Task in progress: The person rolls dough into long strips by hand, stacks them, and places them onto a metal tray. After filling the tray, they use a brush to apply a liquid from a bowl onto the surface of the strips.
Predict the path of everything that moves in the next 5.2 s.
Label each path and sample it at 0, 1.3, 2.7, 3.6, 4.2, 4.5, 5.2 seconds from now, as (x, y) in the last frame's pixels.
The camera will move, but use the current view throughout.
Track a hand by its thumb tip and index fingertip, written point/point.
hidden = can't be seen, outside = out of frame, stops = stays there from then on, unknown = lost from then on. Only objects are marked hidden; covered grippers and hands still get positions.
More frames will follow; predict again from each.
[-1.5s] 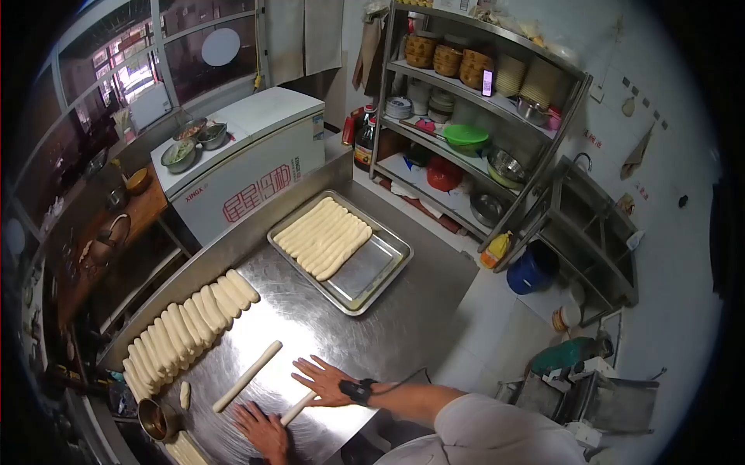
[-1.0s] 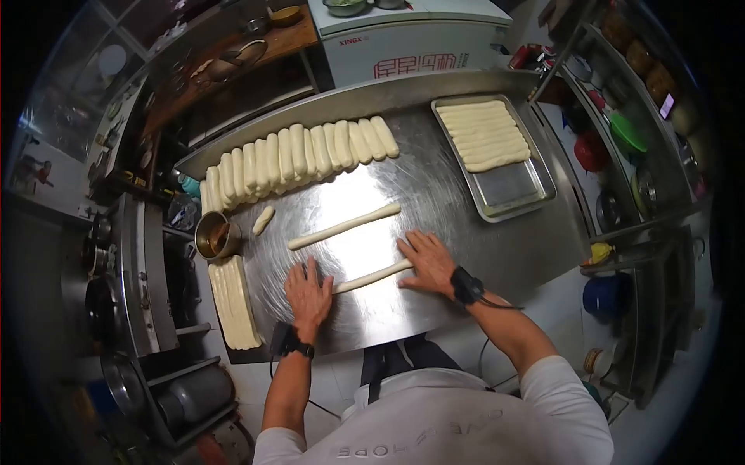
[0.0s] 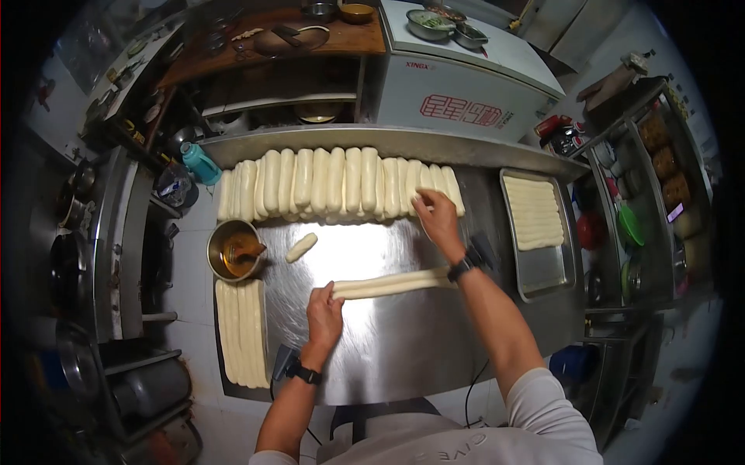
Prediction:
pale dough strip: (426, 189) (423, 364) (409, 337) (397, 299) stops
pale dough strip: hidden hidden hidden hidden (435, 192) (416, 331) (423, 347)
left hand: (338, 301)/(330, 281) (454, 388)/(435, 359) (369, 338)/(348, 316) (343, 305)/(327, 284) (365, 321)/(353, 298) (404, 340)/(405, 312) (444, 342)/(426, 317)
right hand: (413, 200)/(418, 191) (427, 392)/(429, 366) (443, 338)/(453, 302) (460, 261)/(469, 249) (435, 192)/(446, 185) (437, 328)/(437, 318) (423, 365)/(426, 331)

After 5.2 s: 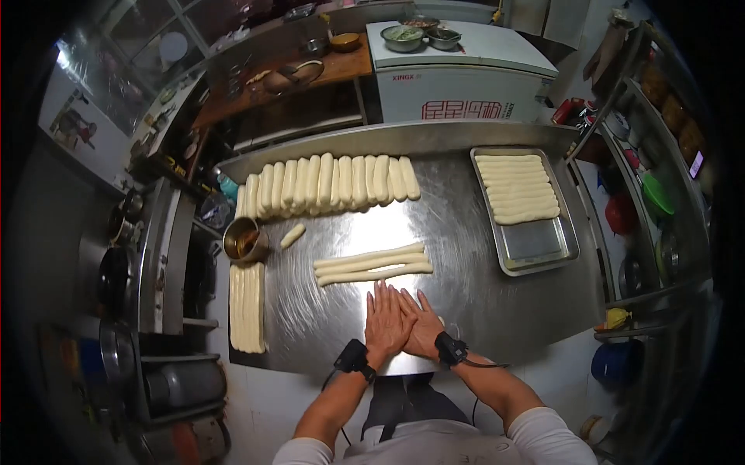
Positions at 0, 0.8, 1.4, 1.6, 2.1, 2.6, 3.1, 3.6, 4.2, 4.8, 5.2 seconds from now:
pale dough strip: (402, 324) (394, 327) (387, 313) (381, 303) (377, 285) stops
pale dough strip: hidden hidden hidden hidden hidden (406, 175) (388, 319) (410, 357) (404, 339) (402, 366) (390, 328)
left hand: (413, 314)/(393, 289) (367, 317)/(348, 293) (344, 332)/(337, 312) (332, 308)/(330, 301) (325, 292)/(317, 279) (329, 315)/(325, 301) (369, 331)/(367, 304) (431, 383)/(410, 345) (394, 336)/(381, 309) (374, 385)/(368, 362) (355, 342)/(344, 321)
right hand: (392, 336)/(390, 300) (411, 329)/(422, 291) (433, 323)/(429, 299) (426, 297)/(425, 282) (428, 241)/(437, 230) (386, 168)/(399, 167) (395, 324)/(403, 308) (393, 382)/(387, 351) (402, 357)/(409, 318) (425, 392)/(433, 355) (437, 336)/(435, 314)

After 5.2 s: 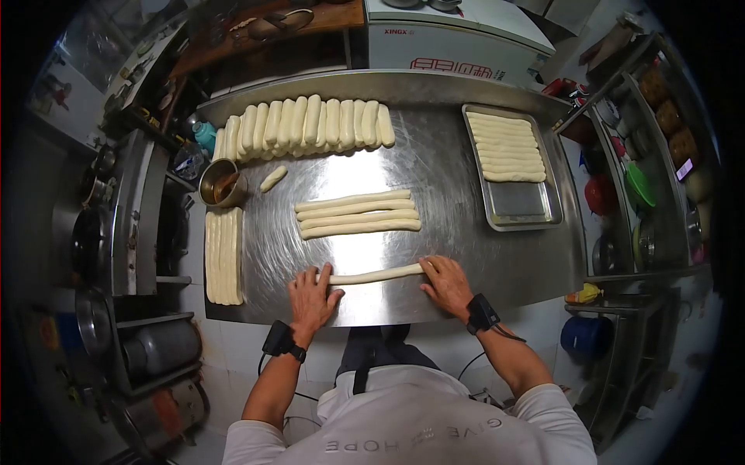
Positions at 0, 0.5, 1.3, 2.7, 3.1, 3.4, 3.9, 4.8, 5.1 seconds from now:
pale dough strip: (353, 199) (353, 199) (353, 201) (515, 194) (527, 186) (523, 169) stops
pale dough strip: (355, 208) (355, 208) (355, 211) (515, 202) (529, 194) (525, 175) stops
pale dough strip: (357, 219) (357, 219) (357, 221) (516, 211) (530, 201) (527, 182) stops
pale dough strip: (360, 227) (360, 227) (359, 230) (518, 220) (534, 207) (529, 188) stops
pale dough strip: (376, 276) (361, 239) (360, 238) (520, 227) (536, 213) (531, 194) stops
left hand: (338, 291)/(327, 268) (315, 253)/(307, 242) (307, 221)/(295, 210) (483, 192)/(474, 194) (512, 203)/(505, 181) (520, 215)/(501, 178) (524, 205)/(511, 166) (522, 194)/(512, 160) (458, 199)/(444, 174)
right hand: (423, 285)/(422, 262) (409, 243)/(421, 220) (411, 203)/(416, 208) (545, 196)/(551, 196) (546, 211)/(551, 198) (538, 212)/(541, 201) (524, 179)/(529, 160) (519, 180)/(521, 159) (486, 155)/(490, 140)

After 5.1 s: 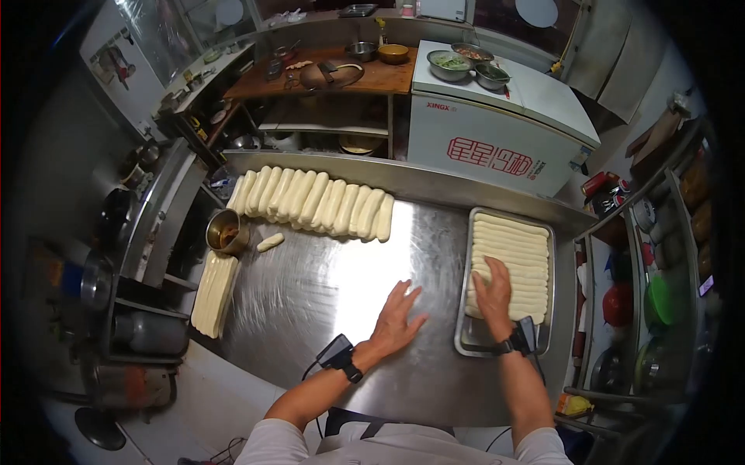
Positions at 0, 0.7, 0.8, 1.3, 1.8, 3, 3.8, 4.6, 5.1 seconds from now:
pale dough strip: hidden (313, 195) (302, 207) (347, 337) (342, 333) (342, 305) stops
pale dough strip: hidden hidden hidden hidden hidden hidden (293, 209) (343, 369) (345, 357)
left hand: (424, 317)/(417, 288) (279, 290)/(272, 268) (274, 272)/(263, 250) (325, 345)/(330, 319) (343, 338)/(343, 306) (313, 279)/(303, 254) (273, 288)/(261, 263) (354, 379)/(345, 347) (331, 349)/(325, 322)
right hand: (473, 274)/(483, 258) (304, 190)/(314, 181) (285, 212)/(295, 199) (354, 347)/(361, 335) (334, 343)/(347, 316) (367, 306)/(388, 280) (276, 206)/(288, 190) (325, 380)/(332, 353) (339, 364)/(362, 335)

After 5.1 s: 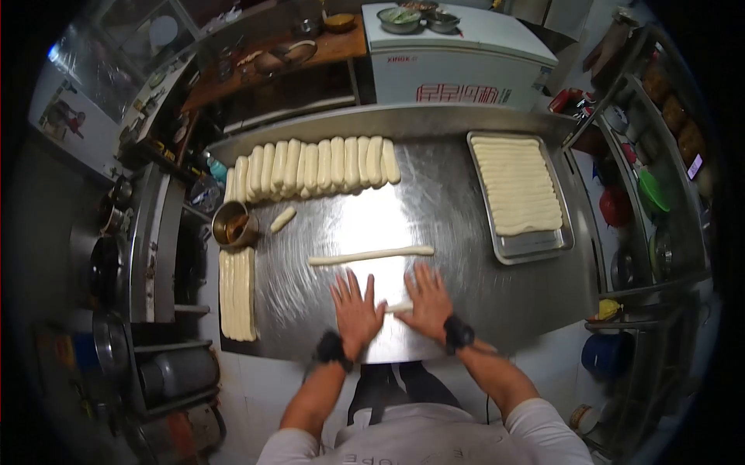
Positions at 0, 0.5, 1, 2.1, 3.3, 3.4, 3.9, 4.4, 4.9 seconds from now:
pale dough strip: (396, 308) (394, 316) (384, 300) (374, 265) stops
pale dough strip: hidden hidden hidden (363, 164) (398, 324) (399, 313) (391, 320) (392, 341) (382, 310)
left hand: (382, 302)/(367, 276) (361, 318)/(352, 293) (339, 312)/(329, 292) (309, 293)/(305, 274) (416, 326)/(388, 295) (404, 301)/(380, 273) (378, 322)/(369, 295) (365, 360)/(354, 335) (341, 322)/(331, 303)
right hand: (396, 313)/(408, 276) (416, 324)/(431, 287) (436, 304)/(433, 277) (347, 148)/(357, 138) (379, 344)/(375, 310) (379, 330)/(376, 295) (392, 341)/(395, 303) (417, 368)/(424, 333) (435, 314)/(430, 295)

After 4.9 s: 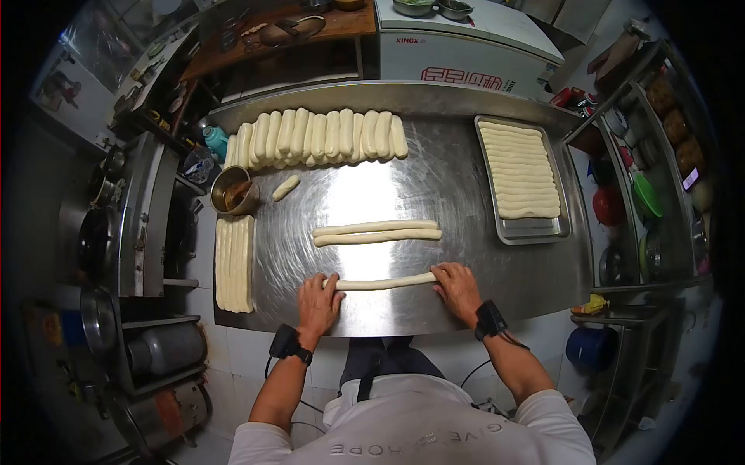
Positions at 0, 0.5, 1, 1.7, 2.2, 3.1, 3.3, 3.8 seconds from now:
pale dough strip: (384, 284) (379, 247) stops
pale dough strip: hidden hidden (359, 132) (341, 246) (406, 314) (400, 319) (395, 293) (383, 288)
left hand: (343, 294)/(333, 274) (328, 254)/(319, 240) (320, 265)/(312, 244) (340, 261)/(325, 230) (417, 342)/(397, 306) (384, 343)/(375, 315) (367, 288)/(352, 261) (342, 291)/(323, 265)
right hand: (437, 288)/(434, 270) (428, 247)/(439, 230) (351, 122)/(360, 115) (347, 245)/(346, 230) (403, 336)/(403, 311) (414, 348)/(421, 312) (411, 301)/(425, 265) (434, 300)/(433, 271)

